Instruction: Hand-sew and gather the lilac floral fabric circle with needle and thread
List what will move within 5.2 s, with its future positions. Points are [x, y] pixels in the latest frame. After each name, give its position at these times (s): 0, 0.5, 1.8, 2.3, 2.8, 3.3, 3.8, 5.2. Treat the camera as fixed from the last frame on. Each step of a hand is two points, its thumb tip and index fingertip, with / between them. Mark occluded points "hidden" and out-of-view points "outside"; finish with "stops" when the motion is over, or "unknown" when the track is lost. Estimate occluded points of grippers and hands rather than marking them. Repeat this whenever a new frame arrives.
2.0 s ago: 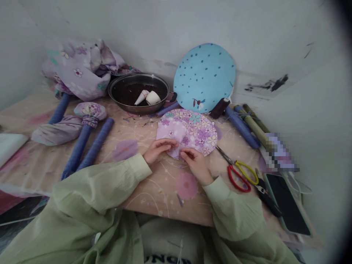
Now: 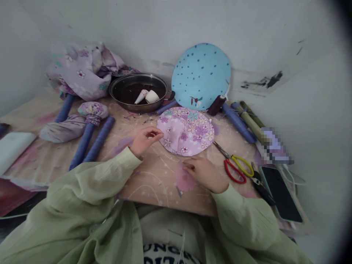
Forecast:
sewing needle with thread: [183, 164] [179, 144] [184, 146] [188, 149] [187, 149] [186, 150] [186, 152] [182, 153]
left hand: [163, 135]/[162, 135] [178, 144]/[177, 144] [177, 154]/[177, 155] [176, 155]/[176, 155] [177, 154]/[176, 155] [176, 155]/[176, 153] [176, 154]/[177, 153] [175, 154]/[175, 151]
right hand: [185, 167]/[182, 166] [170, 148]/[173, 153] [185, 146]/[185, 148] [189, 149]/[189, 150] [188, 149]/[188, 150] [186, 151]/[186, 152] [187, 152]/[187, 153] [186, 155]/[185, 158]

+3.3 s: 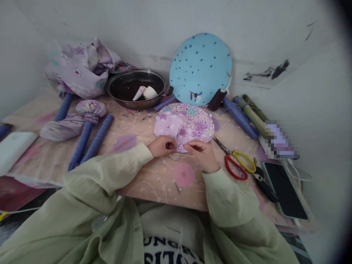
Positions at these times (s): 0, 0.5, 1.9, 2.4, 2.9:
sewing needle with thread: [184, 147] [184, 148] [180, 149] [187, 153] [196, 174]
right hand: [184, 147]/[185, 148] [184, 148]/[185, 149] [184, 151]/[183, 155] [187, 151]/[187, 156] [197, 173]/[197, 178]

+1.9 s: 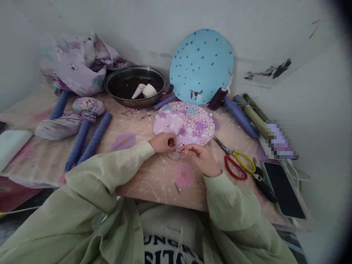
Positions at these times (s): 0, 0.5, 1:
sewing needle with thread: [180, 149] [187, 153] [196, 174]
right hand: [184, 151]/[183, 155] [187, 151]/[187, 156] [197, 173]/[197, 179]

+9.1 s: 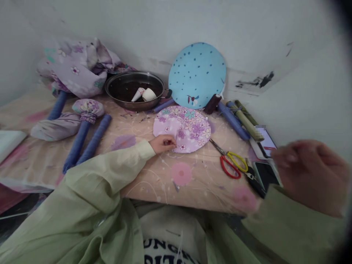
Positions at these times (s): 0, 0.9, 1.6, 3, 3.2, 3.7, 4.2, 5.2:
sewing needle with thread: [272, 154] [173, 140] [165, 149] [181, 146] [185, 150] [180, 151] [178, 146] [191, 150]
left hand: [177, 149]/[175, 148] [154, 124]/[153, 127] [155, 123]/[153, 126] [166, 136]/[170, 130] [172, 151]/[176, 138] [174, 159]/[178, 142] [174, 158]/[178, 143] [167, 155]/[174, 147]
right hand: [293, 142]/[295, 151] [175, 141]/[172, 143] [170, 149]/[163, 152] [183, 147]/[181, 148] [187, 151]/[185, 152] [181, 153]/[181, 154] [178, 147]/[177, 143] [192, 150]/[191, 153]

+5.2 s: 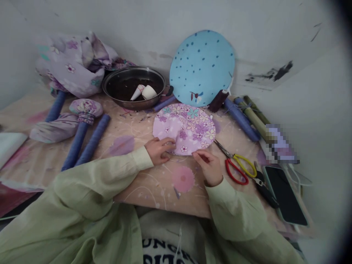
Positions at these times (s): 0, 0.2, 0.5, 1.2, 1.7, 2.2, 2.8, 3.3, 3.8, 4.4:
left hand: [168, 157]/[175, 149] [167, 158]/[174, 149] [167, 155]/[172, 150] [175, 155]/[176, 150] [173, 154]/[175, 151] [174, 156]/[175, 152] [172, 155]/[175, 153] [173, 155]/[174, 153] stops

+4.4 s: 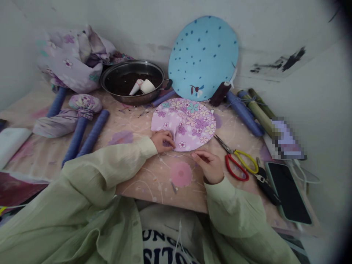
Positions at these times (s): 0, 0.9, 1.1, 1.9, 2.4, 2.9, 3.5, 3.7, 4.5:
sewing needle with thread: [191, 152] [192, 152] [190, 153] [191, 161] [197, 166] [211, 177] [211, 179] [210, 179] [221, 187]
right hand: [192, 154]/[191, 156] [193, 154]/[192, 156] [191, 156]/[191, 159] [192, 161]/[192, 165] [197, 166]/[196, 171] [214, 176]/[211, 180] [215, 178]/[212, 182] [215, 177]/[212, 182] [226, 186]/[225, 194]

